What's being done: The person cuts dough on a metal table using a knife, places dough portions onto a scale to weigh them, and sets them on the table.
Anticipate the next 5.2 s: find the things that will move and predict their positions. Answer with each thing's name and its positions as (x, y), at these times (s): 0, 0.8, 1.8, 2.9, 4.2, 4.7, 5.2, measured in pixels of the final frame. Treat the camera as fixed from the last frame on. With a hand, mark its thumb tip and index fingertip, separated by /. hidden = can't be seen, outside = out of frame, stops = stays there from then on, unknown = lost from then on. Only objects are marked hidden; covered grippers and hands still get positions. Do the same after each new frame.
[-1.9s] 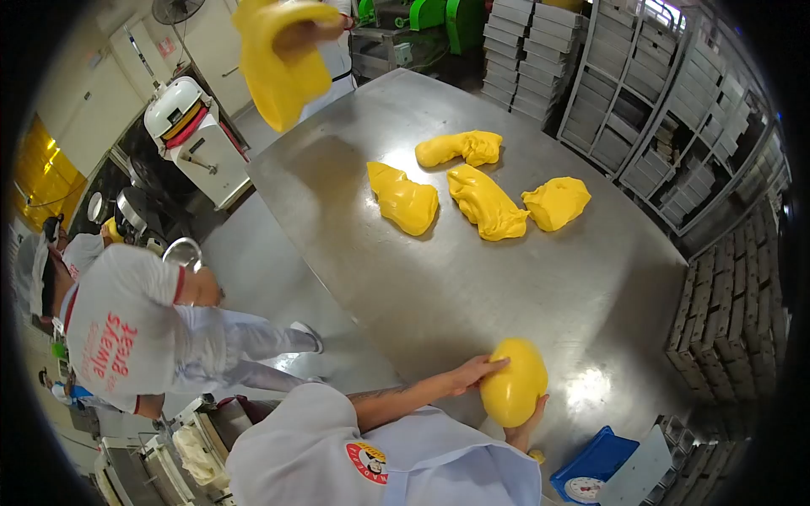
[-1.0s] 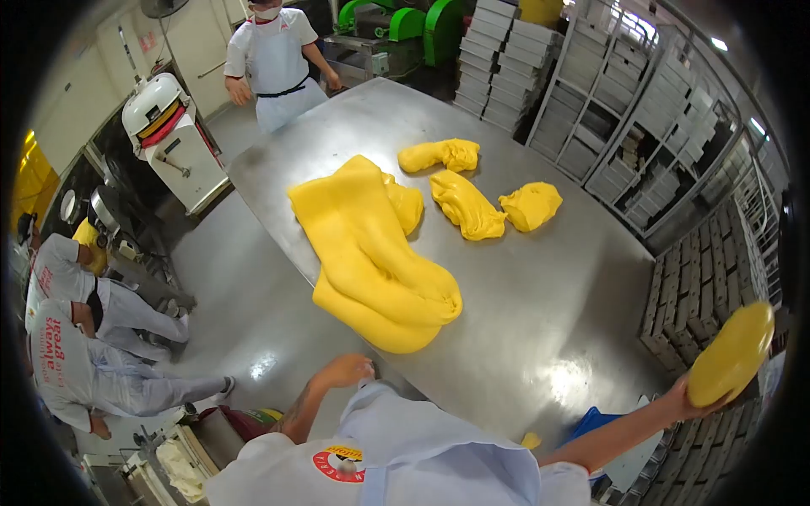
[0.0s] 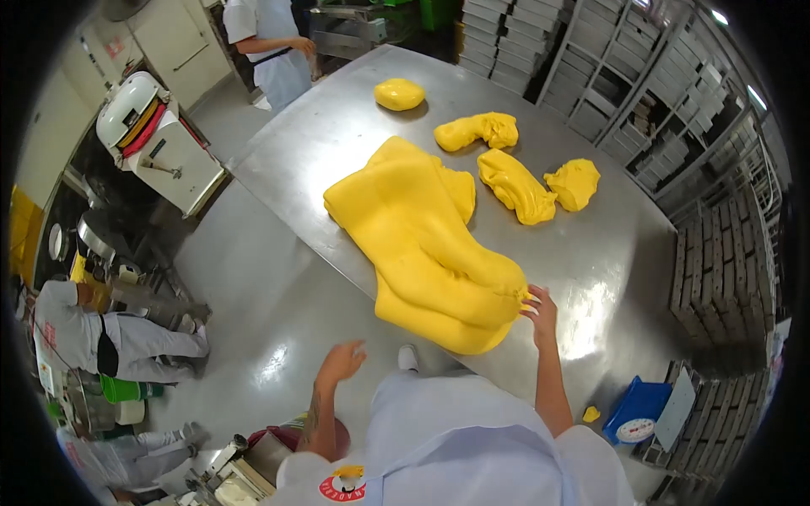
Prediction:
large yellow dough slab: (424, 247) (419, 258) (417, 263) (422, 283) (456, 302) (461, 301) (567, 348)
left hand: (364, 354)/(362, 341) (328, 178)/(325, 194) (337, 191)/(346, 197) (388, 211)/(384, 203) (432, 235)/(432, 246) (499, 273)/(489, 276) (619, 373)/(632, 353)
right hand: (543, 290)/(528, 287) (574, 319)/(571, 317) (421, 255)/(415, 237) (522, 306)/(538, 304) (521, 313)/(516, 317) (540, 327)/(544, 318) (615, 378)/(622, 368)

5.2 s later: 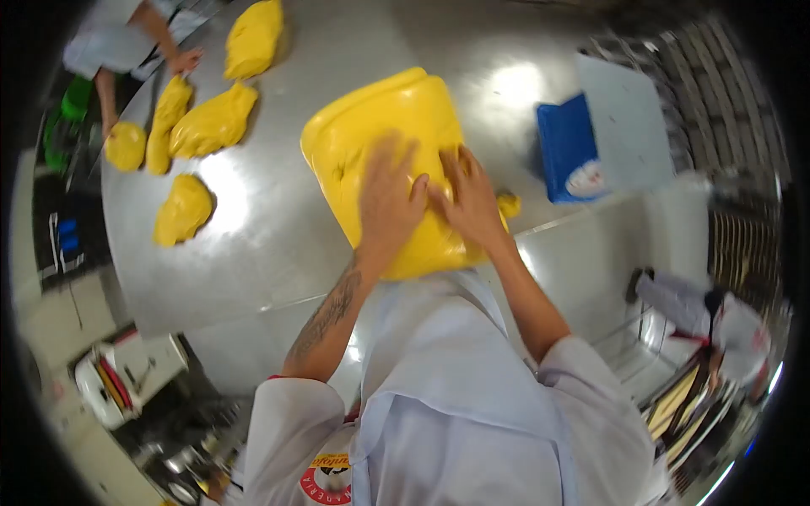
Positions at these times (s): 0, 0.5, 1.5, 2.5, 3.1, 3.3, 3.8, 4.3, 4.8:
large yellow dough slab: (399, 171) (421, 181) (444, 172) (413, 181) (402, 198) (407, 184) (387, 181) (392, 175) (367, 182)
black and orange utility knife: hidden hidden hidden (681, 250) (540, 235) (466, 143) (370, 100) (486, 295) (341, 96)
left hand: (428, 180)/(414, 140) (420, 195)/(410, 150) (413, 180)/(380, 146) (372, 221)/(360, 216) (357, 195)/(304, 162) (369, 107)/(320, 80) (347, 120)/(331, 107) (333, 100)/(324, 90) (340, 120)/(335, 105)
right hand: (436, 185)/(449, 152) (507, 225)/(499, 205) (628, 187)/(631, 182) (681, 247)/(677, 245) (541, 258)/(548, 217) (470, 170)/(473, 128) (394, 127)/(383, 101) (490, 327)/(493, 290) (361, 123)/(352, 95)

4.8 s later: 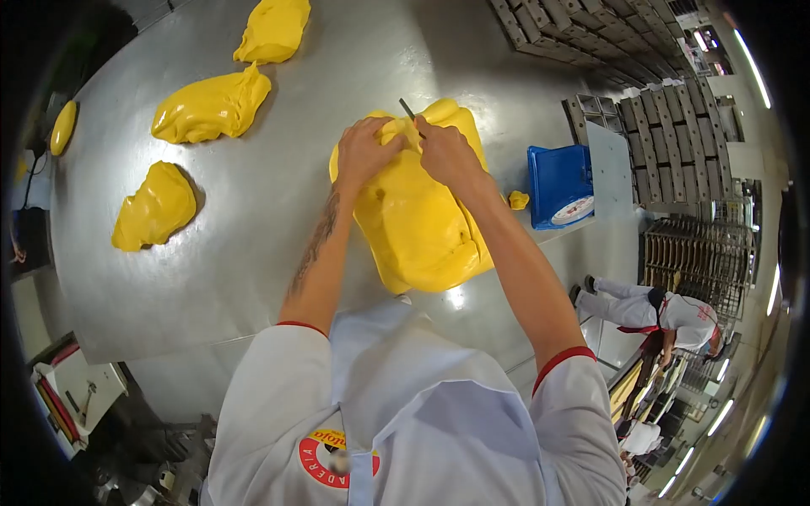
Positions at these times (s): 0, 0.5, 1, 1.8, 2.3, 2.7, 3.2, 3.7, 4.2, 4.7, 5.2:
large yellow dough slab: (415, 202) (421, 203) (420, 206) (411, 216) (407, 222) (396, 228) (389, 235) (399, 240) (382, 237) (376, 237) (383, 243)
black and orange utility knife: (411, 115) (495, 307) (517, 181) (487, 290) (530, 207) (375, 137) (462, 263) (554, 300) (364, 146) (463, 270) (556, 304)
left hand: (400, 137)/(389, 120) (356, 145)/(354, 135) (414, 146)/(392, 114) (344, 164)/(342, 144) (424, 218)/(416, 192) (396, 229)/(389, 208) (375, 237)/(374, 219) (408, 145)/(389, 122) (367, 185)/(349, 156) (334, 201)/(329, 179) (397, 179)/(391, 153)
right hand: (429, 146)/(422, 117) (506, 334)/(499, 308) (521, 219)/(528, 183) (498, 317)/(492, 293) (532, 246)/(538, 209) (391, 159)/(382, 139) (478, 283)/(465, 258) (552, 329)/(559, 304) (384, 174)/(371, 147) (480, 291)/(466, 267) (555, 328)/(561, 302)

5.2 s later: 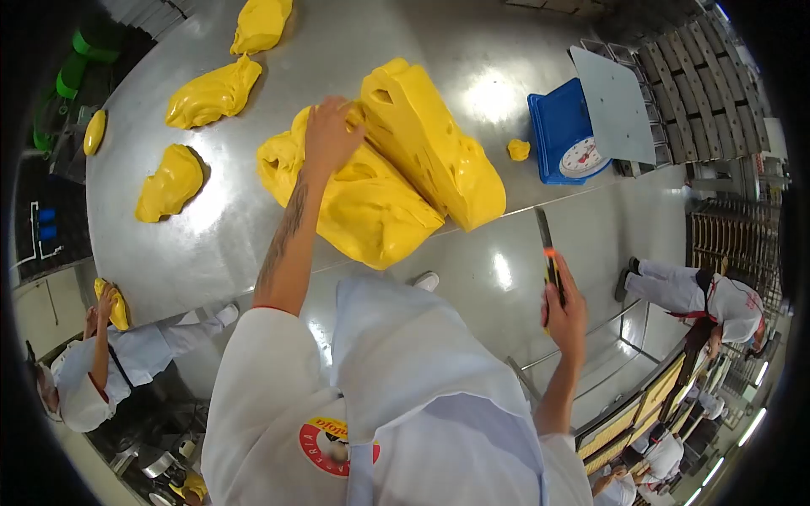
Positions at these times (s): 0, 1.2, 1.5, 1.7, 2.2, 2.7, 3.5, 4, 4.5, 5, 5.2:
large yellow dough slab: (354, 194) (340, 197) (341, 195) (331, 201) (286, 203) (287, 214) (296, 211) (304, 201) (318, 180) stops
black and orange utility knife: (551, 257) (544, 289) (458, 261) (430, 221) (296, 81) (215, 184) (360, 277) (253, 230) (281, 264) (319, 263) (396, 313)
left hand: (359, 126)/(352, 103) (270, 125)/(245, 114) (307, 127)/(300, 128) (270, 170)/(278, 156) (234, 246)/(235, 244) (258, 250)/(231, 225) (269, 237)/(232, 212) (251, 261)/(237, 246) (242, 235)/(227, 209) (250, 250)/(244, 226) (247, 253)/(251, 234)
right hand: (550, 287)/(557, 253) (536, 310)/(539, 294) (448, 281)/(448, 269) (414, 239)/(414, 227) (295, 101)/(305, 106) (231, 202)/(229, 185) (378, 307)/(365, 274) (282, 255)/(264, 234) (311, 293)/(279, 268) (349, 287)/(322, 264) (415, 336)/(399, 315)

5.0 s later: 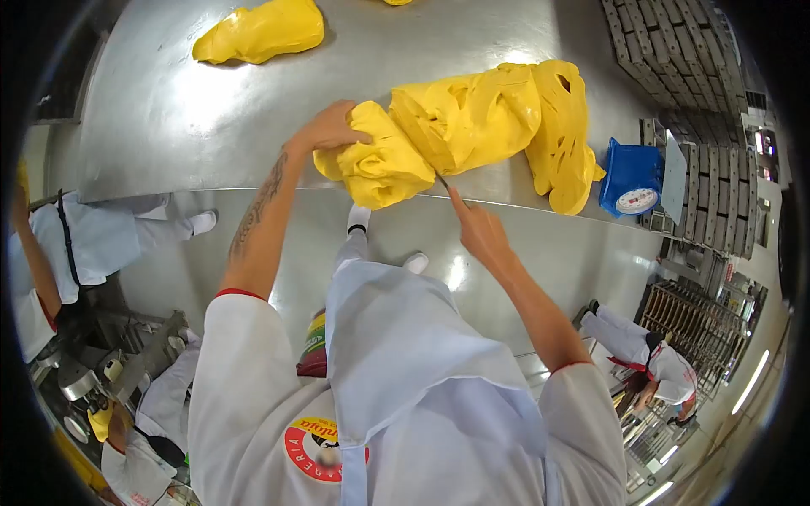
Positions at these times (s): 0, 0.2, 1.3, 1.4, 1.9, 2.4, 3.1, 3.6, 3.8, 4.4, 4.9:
lumpy yellow dough portion: (376, 157) (377, 162) (710, 221) (704, 206) (673, 171) stops
black and orange utility knife: (447, 187) (501, 262) (570, 355) (560, 370) (559, 340) (586, 322) (570, 336) (582, 327) (586, 322) (579, 330) (576, 327)
small yellow dough scrap: (599, 172) (599, 172) (599, 172) (599, 172) (599, 172) (595, 169) (595, 181) (710, 180) (699, 177) (697, 204) (677, 217)
left hand: (369, 139)/(360, 112) (368, 141)/(365, 124) (726, 214)/(725, 210) (719, 199)/(718, 197) (688, 157)/(670, 123) (593, 175)/(596, 152) (597, 187)/(597, 177) (709, 188)/(718, 178) (707, 171)/(717, 163) (692, 219)/(701, 216) (680, 224)/(686, 219)
right hand: (468, 222)/(452, 189) (506, 288)/(508, 263) (565, 356)/(572, 353) (553, 370)/(560, 369) (555, 343)/(557, 340) (586, 324)/(590, 320) (569, 339)/(571, 336) (581, 328)/(583, 325) (584, 324)/(587, 320) (577, 333)/(579, 329) (574, 331)/(577, 327)

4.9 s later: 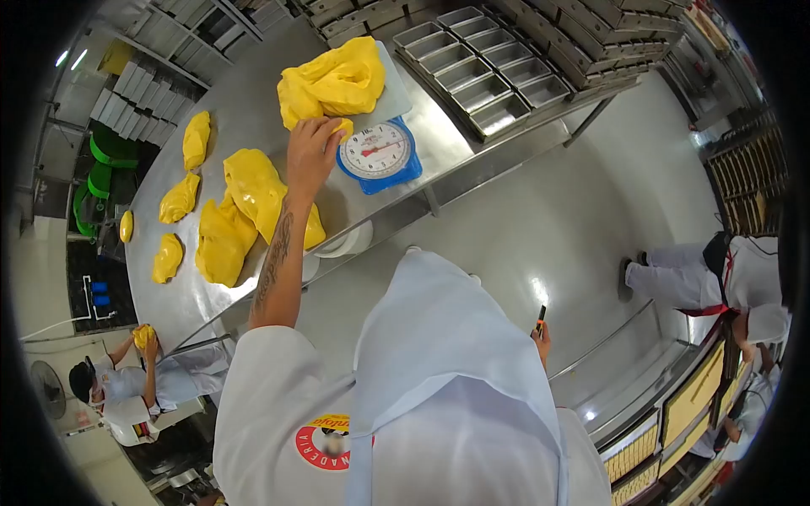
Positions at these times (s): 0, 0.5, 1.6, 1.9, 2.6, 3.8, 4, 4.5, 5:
large yellow dough slab: (224, 240) (224, 240) (224, 240) (224, 240) (224, 240) (224, 240) (224, 240) (224, 240) (212, 255)
black and orange utility knife: (539, 323) (539, 317) (535, 319) (534, 319) (534, 314) (528, 313) (520, 312) (399, 262) (172, 279)
small yellow dough scrap: (343, 128) (303, 65) (319, 56) (316, 59) (316, 59) (316, 59) hidden hidden hidden
left hand: (341, 132)/(336, 118) (302, 59)/(293, 49) (318, 55)/(311, 41) (305, 46)/(303, 31) (287, 72)/(286, 60) (251, 231)/(252, 227) (245, 277)/(249, 283) (216, 297)/(218, 300) (208, 292)/(211, 291)
right hand: (535, 330)/(545, 319) (533, 323)/(545, 315) (530, 326)/(540, 316) (530, 326)/(540, 317) (530, 322)/(538, 313) (524, 321)/(532, 311) (517, 320)/(525, 309) (405, 280)/(401, 254) (185, 284)/(173, 277)

